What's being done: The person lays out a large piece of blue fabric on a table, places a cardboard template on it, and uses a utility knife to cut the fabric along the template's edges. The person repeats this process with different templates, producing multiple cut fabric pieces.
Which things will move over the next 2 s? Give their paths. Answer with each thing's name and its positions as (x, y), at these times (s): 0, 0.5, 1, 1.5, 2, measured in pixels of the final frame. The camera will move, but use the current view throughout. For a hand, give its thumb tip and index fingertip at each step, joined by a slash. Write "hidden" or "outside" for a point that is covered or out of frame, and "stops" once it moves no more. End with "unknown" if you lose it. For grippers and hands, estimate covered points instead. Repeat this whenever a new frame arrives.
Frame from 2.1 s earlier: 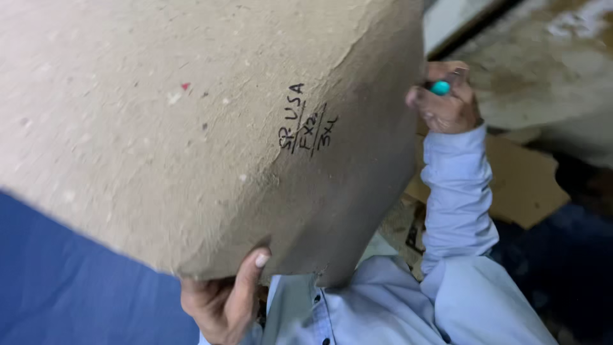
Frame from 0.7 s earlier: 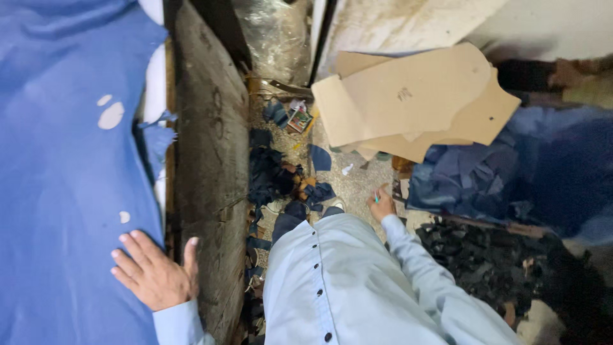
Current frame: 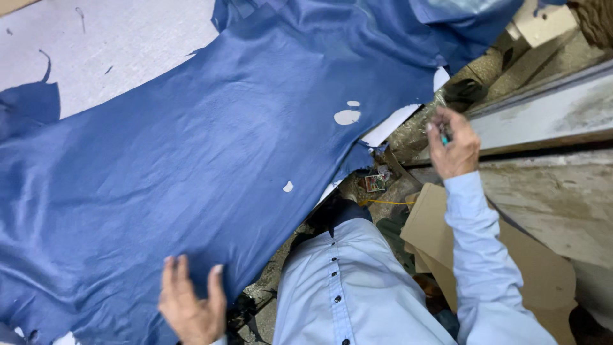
large blue leather-like fabric: (192, 163) (217, 159) (220, 154) (226, 145) (233, 147)
teal utility knife: (444, 135) (387, 2) outside outside outside
left hand: (219, 269)/(180, 260) (187, 304)/(179, 334) (182, 312)/(164, 336) (208, 327)/outside (134, 266)/(90, 269)
right hand: (431, 125)/(440, 109) (377, 18)/outside unknown

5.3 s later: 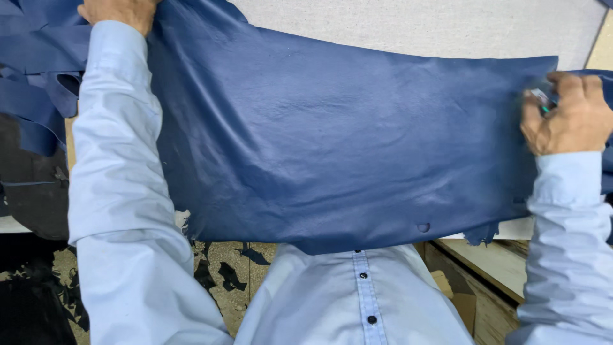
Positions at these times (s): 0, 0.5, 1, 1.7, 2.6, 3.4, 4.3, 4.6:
large blue leather-like fabric: (335, 144) (317, 145) (331, 131) (325, 144) (316, 135) (324, 129) (309, 139) (304, 134)
teal utility knife: (542, 103) (526, 54) outside stops
right hand: (530, 100)/(553, 77) (319, 133)/(354, 72) (245, 143)/(235, 79) (222, 132)/(216, 69) (426, 111)/(491, 75) (506, 185)/(541, 171) (505, 259)/(524, 254) (459, 182)/(494, 158)

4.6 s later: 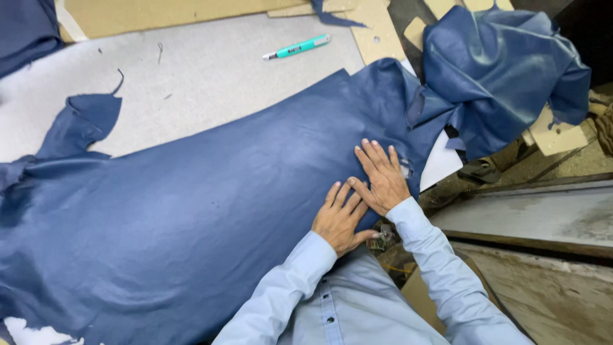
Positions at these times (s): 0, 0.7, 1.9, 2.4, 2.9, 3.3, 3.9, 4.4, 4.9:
large blue leather-like fabric: (206, 216) (206, 216) (206, 216) (206, 216) (206, 216) (206, 216) (217, 244) (211, 234) (230, 242)
long narrow cardboard template: hidden hidden hidden hidden (242, 96) (268, 165) (241, 169) (230, 171) (236, 181)
left hand: (378, 235)/(369, 194) (248, 189)/(213, 170) (250, 182)/(208, 161) (398, 202)/(373, 159) (180, 236)/(123, 225) (115, 229)/(86, 212) outside (55, 217)/(21, 204) (94, 234)/(48, 216)
right hand: (353, 179)/(359, 149) outside unknown

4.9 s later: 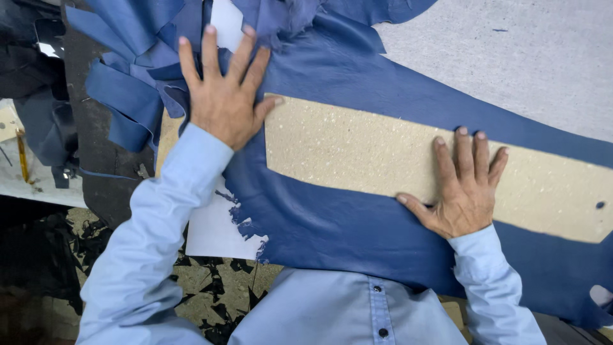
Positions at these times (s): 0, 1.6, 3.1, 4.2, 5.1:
large blue leather-like fabric: (383, 211) (406, 140) (405, 194) stops
long narrow cardboard template: (443, 166) (444, 197) (434, 198) (437, 209) (429, 152)
left hand: (280, 103)/(260, 55) (313, 54)/outside (316, 126)/(303, 56) (312, 200)/(322, 138) (244, 137)/(242, 100)
right hand: (398, 197)/(440, 143) (389, 184)/(424, 132) (411, 215)/(446, 170) (473, 230)/(491, 193) (512, 233)/(551, 220)

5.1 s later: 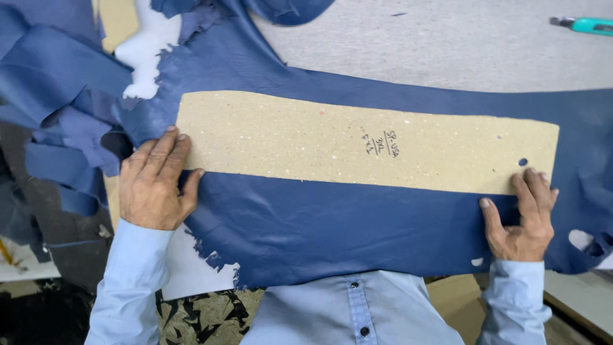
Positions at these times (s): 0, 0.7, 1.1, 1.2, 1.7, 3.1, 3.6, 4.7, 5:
long narrow cardboard template: (364, 146) (359, 130) (363, 128) (366, 133) (361, 128) (361, 128) (361, 128) (361, 128) (355, 130)
teal utility knife: (590, 26) hidden hidden hidden hidden hidden (488, 180) (492, 195) (485, 197)
left hand: (197, 171)/(182, 138) (155, 161)/(143, 140) (157, 155)/(155, 133) (157, 155)/(156, 134) (323, 242)/(289, 200) (278, 277)/(270, 268) (158, 123)/(112, 113) (148, 146)/(122, 141) (174, 151)/(152, 143)
right hand: (484, 198)/(516, 178) (488, 181)/(529, 160) (490, 175)/(527, 153) (489, 172)/(540, 150) (516, 227)/(570, 211) (551, 56)/(557, 46) (474, 185)/(465, 176) (469, 183)/(465, 183) (461, 186)/(459, 182)

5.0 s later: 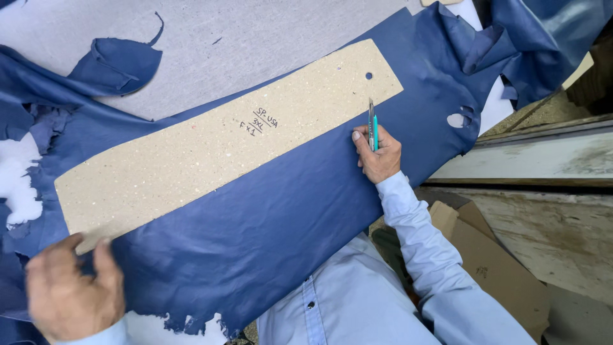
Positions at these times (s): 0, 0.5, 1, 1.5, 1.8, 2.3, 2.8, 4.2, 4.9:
long narrow cardboard template: (239, 136) (246, 134) (261, 122) (299, 100) (289, 112) (260, 143) (249, 146) (289, 110) (285, 123)
teal utility knife: (374, 129) (396, 98) (400, 92) (411, 80) (414, 83) (407, 104) (404, 107) (409, 81) (408, 96)
left hand: (103, 253)/(74, 257) (140, 230)/(93, 233) (128, 213)/(75, 213) (273, 174)/(261, 165) (184, 201)/(169, 193) (132, 248)/(98, 242) (119, 268)/(86, 256) (257, 185)/(245, 178) (143, 233)/(105, 223)
right hand: (356, 133)/(354, 132) (390, 102)/(396, 90) (395, 101)/(399, 88) (404, 93)/(411, 75) (404, 94)/(411, 82) (398, 103)/(404, 90) (393, 107)/(399, 92) (398, 97)/(418, 76) (395, 104)/(409, 84)

